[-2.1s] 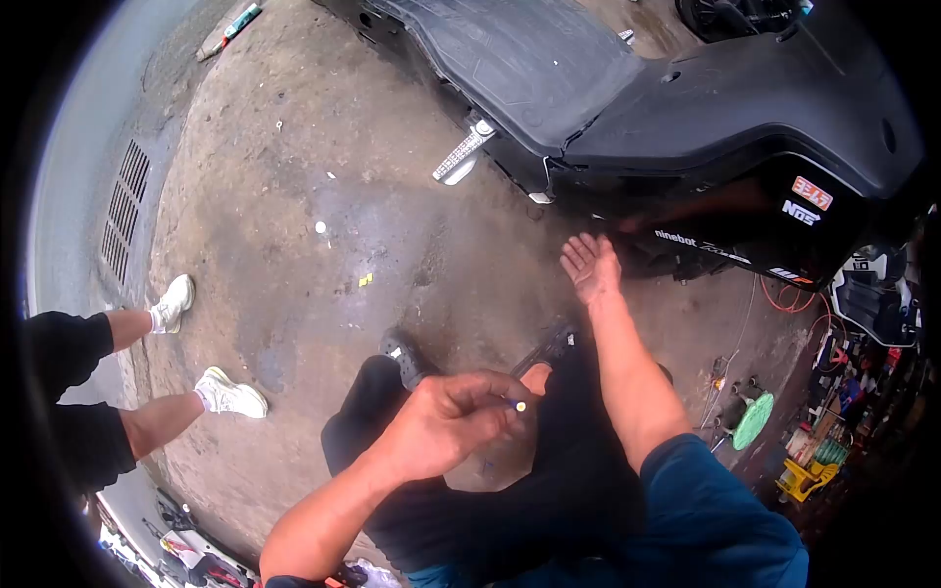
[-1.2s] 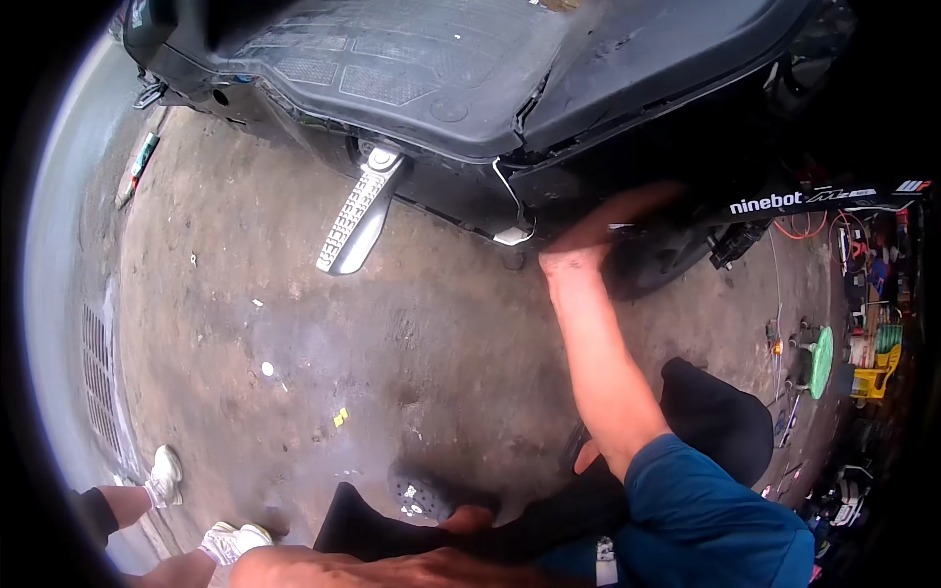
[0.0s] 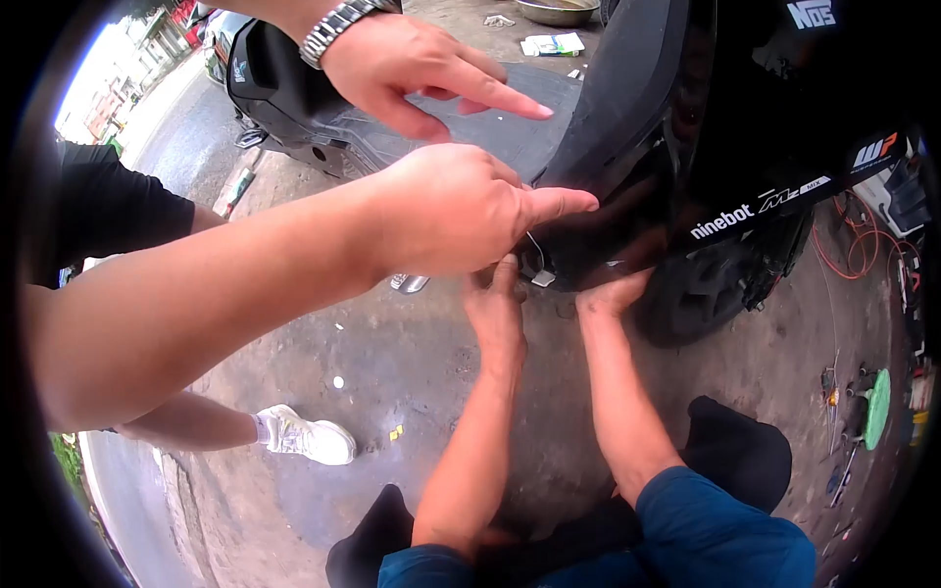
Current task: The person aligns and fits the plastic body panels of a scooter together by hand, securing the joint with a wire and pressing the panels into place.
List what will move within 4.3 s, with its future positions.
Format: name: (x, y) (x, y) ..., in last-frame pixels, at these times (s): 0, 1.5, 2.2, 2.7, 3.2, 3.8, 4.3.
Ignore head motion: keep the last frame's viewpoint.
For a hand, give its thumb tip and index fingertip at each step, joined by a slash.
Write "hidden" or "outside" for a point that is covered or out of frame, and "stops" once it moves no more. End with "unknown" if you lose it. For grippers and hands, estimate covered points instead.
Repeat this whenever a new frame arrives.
glossy black ninebot side panel: (720, 162) (782, 192) (827, 228) (822, 274) (847, 303) (852, 329) (856, 326)
left hand: (510, 255)/(505, 249) (536, 210)/(538, 158) (534, 207)/(528, 159) (528, 206)/(530, 169) (522, 206)/(536, 153) (526, 205)/(542, 147) (534, 210)/(549, 140)
right hand: (658, 242)/(642, 207) (665, 261)/(654, 249) (700, 259)/(699, 222) (697, 272)/(715, 242) (663, 233)/(685, 211) (575, 185)/(694, 229) (579, 191)/(691, 233)

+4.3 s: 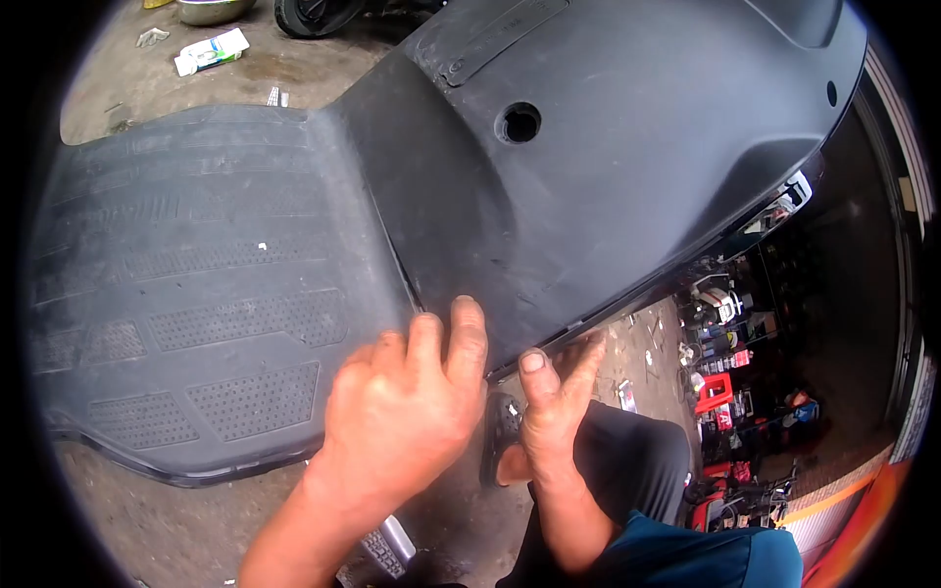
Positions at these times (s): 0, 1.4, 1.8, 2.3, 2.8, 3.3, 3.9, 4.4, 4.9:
glossy black ninebot side panel: (676, 287) (679, 284) (658, 281) (634, 278) (652, 284) (650, 282) (644, 275) (648, 275) (633, 282)
left hand: (452, 387)/(459, 304) (458, 394)/(464, 354) (458, 394)/(440, 291) (466, 392)/(431, 313) (429, 63)/(275, 16) (537, 206)/(472, 170) (440, 404)/(424, 367) (441, 408)/(430, 371) (387, 220)/(291, 178)
right hand: (526, 352)/(593, 316) (527, 356)/(607, 311) (556, 356)/(545, 306) (545, 343)/(544, 307) (558, 342)/(568, 303) (553, 347)/(564, 295) (559, 346)/(561, 305) (565, 350)/(567, 297) (551, 346)/(560, 299)

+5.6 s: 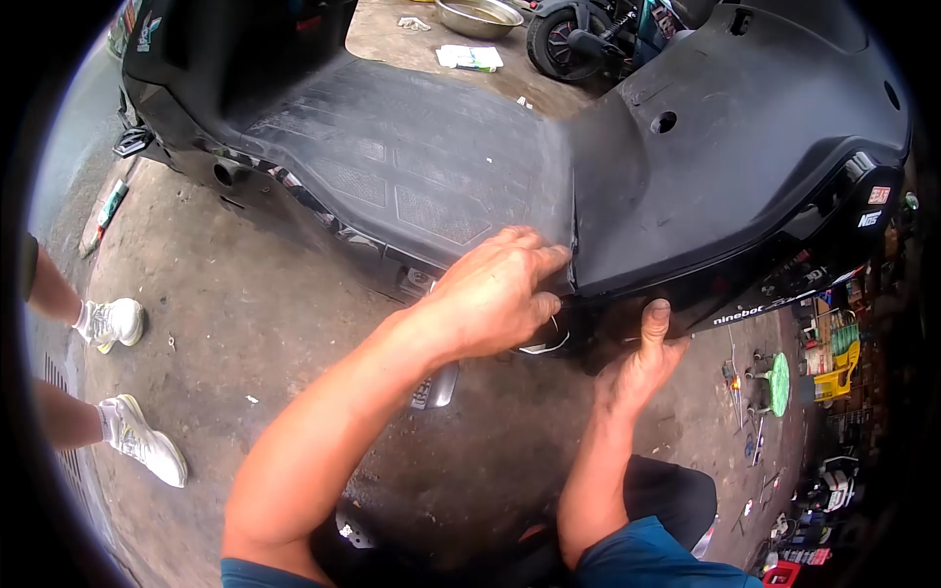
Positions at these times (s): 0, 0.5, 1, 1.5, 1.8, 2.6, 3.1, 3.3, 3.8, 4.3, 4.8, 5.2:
glossy black ninebot side panel: (735, 279) (750, 265) (782, 252) (788, 250) (796, 248) (727, 286) (731, 282) (733, 279) (742, 275) stops
left hand: (548, 302)/(559, 252) (534, 304)/(549, 259) (541, 303)/(549, 262) (540, 299)/(549, 261) (542, 302)/(553, 256) (532, 310)/(558, 264) (528, 311)/(554, 265) (528, 309)/(556, 264) (533, 315)/(560, 267) (539, 322)/(563, 264) (538, 313)/(561, 263) (540, 309)/(556, 262)
right hand: (661, 301)/(678, 287) (609, 305)/(673, 257) (600, 293)/(596, 242) (602, 296)/(597, 249) (605, 289)/(607, 258) (635, 388)/(645, 365) (619, 362)/(626, 347) (619, 354)/(621, 343) (644, 540)/(664, 528) (669, 560)/(671, 551) (642, 440)/(637, 423) (547, 442)/(539, 416)

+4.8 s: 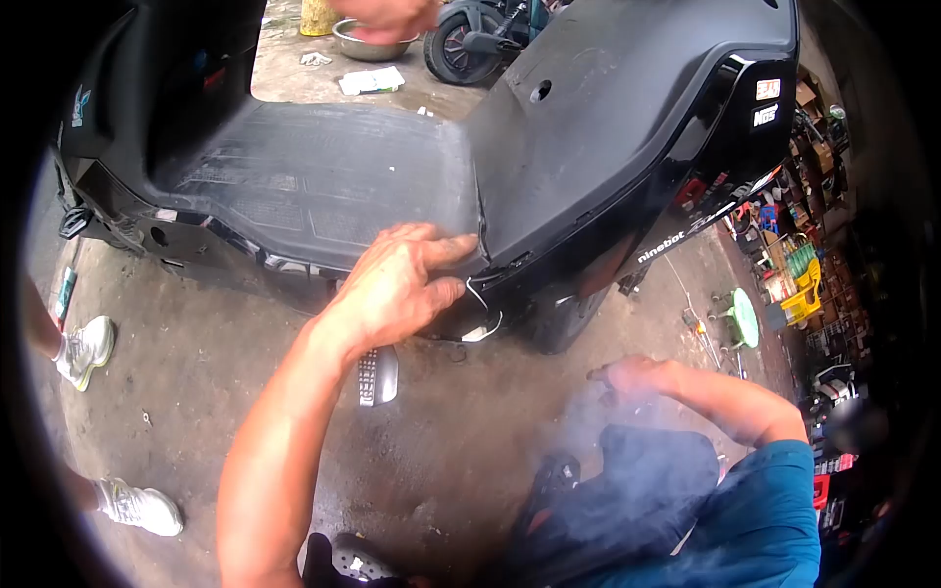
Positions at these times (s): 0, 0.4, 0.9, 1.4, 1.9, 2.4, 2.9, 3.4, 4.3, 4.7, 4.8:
left hand: (456, 290)/(468, 240) (457, 285)/(464, 241) (430, 249)/(428, 228) (422, 257)/(420, 230) (452, 273)/(461, 242) (454, 275)/(465, 244) (458, 276)/(464, 245) (466, 270)/(468, 248) (478, 279)/(475, 239) (481, 279)/(482, 241) (480, 276)/(484, 241)
right hand: (614, 400)/(605, 385) (519, 425)/(504, 403) (506, 430)/(497, 410) (510, 431)/(495, 407) (517, 423)/(503, 397) (513, 424)/(499, 399) (510, 426)/(495, 402) unknown

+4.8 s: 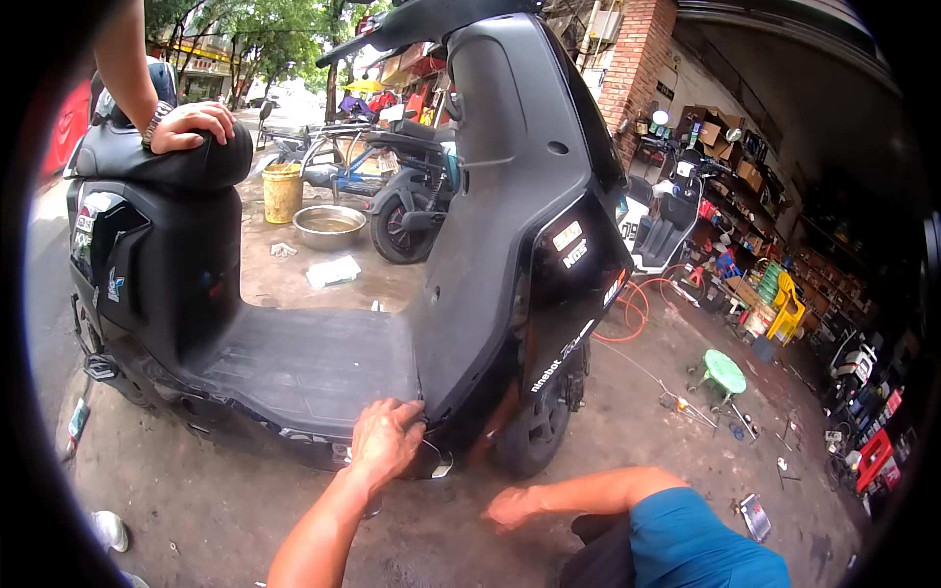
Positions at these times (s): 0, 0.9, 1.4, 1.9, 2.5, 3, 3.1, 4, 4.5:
glossy black ninebot side panel: (529, 332) (529, 332) (529, 332) (526, 350) (517, 374) (522, 365) (523, 363) (526, 359) (522, 367)
left hand: (420, 427)/(419, 405) (405, 413)/(407, 390) (436, 421)/(424, 382) (434, 409)/(422, 387) (414, 409)/(414, 396) (416, 422)/(415, 400) (418, 424)/(418, 403) (437, 473)/(429, 464) (379, 472)/(358, 468)
right hand: (502, 532)/(486, 518) (494, 525)/(486, 504) (484, 496)/(480, 472) (470, 458)/(470, 441) (468, 450)/(475, 443) (468, 450)/(472, 448) (469, 450)/(472, 448) (495, 437)/(485, 430) (531, 414)/(512, 392)

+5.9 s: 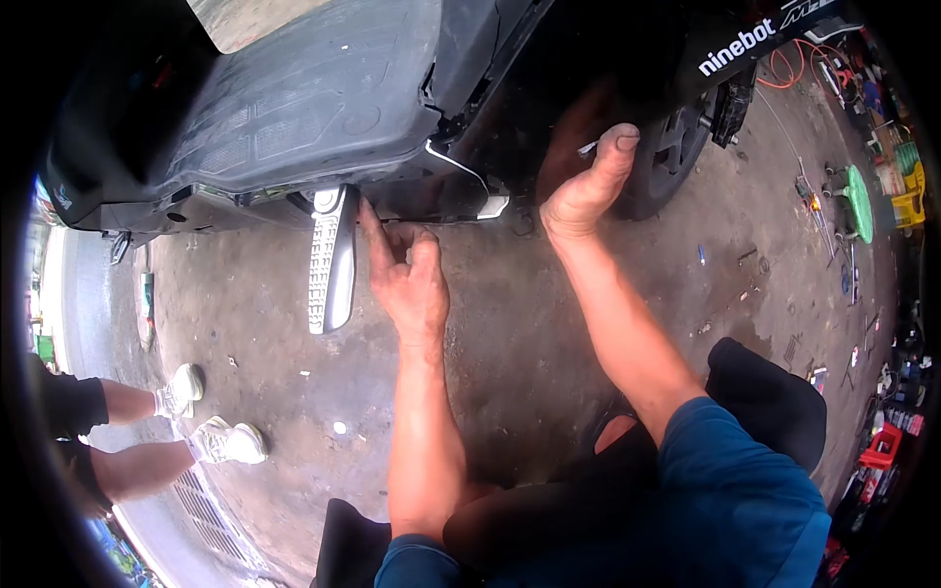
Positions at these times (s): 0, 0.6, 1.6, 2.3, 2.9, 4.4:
glossy black ninebot side panel: (647, 66) (648, 39) (654, 37) (662, 33) (655, 36) (649, 36)
left hand: (426, 237)/(365, 200) (552, 255)/(503, 202) (520, 250)/(488, 212) (530, 229)/(488, 184) (525, 247)/(512, 231) (520, 199)/(465, 202)
right hand: (618, 130)/(596, 85) (620, 131)/(600, 83) (625, 132)/(610, 81) (627, 133)/(602, 81) (629, 132)/(597, 159) (642, 135)/(610, 77)

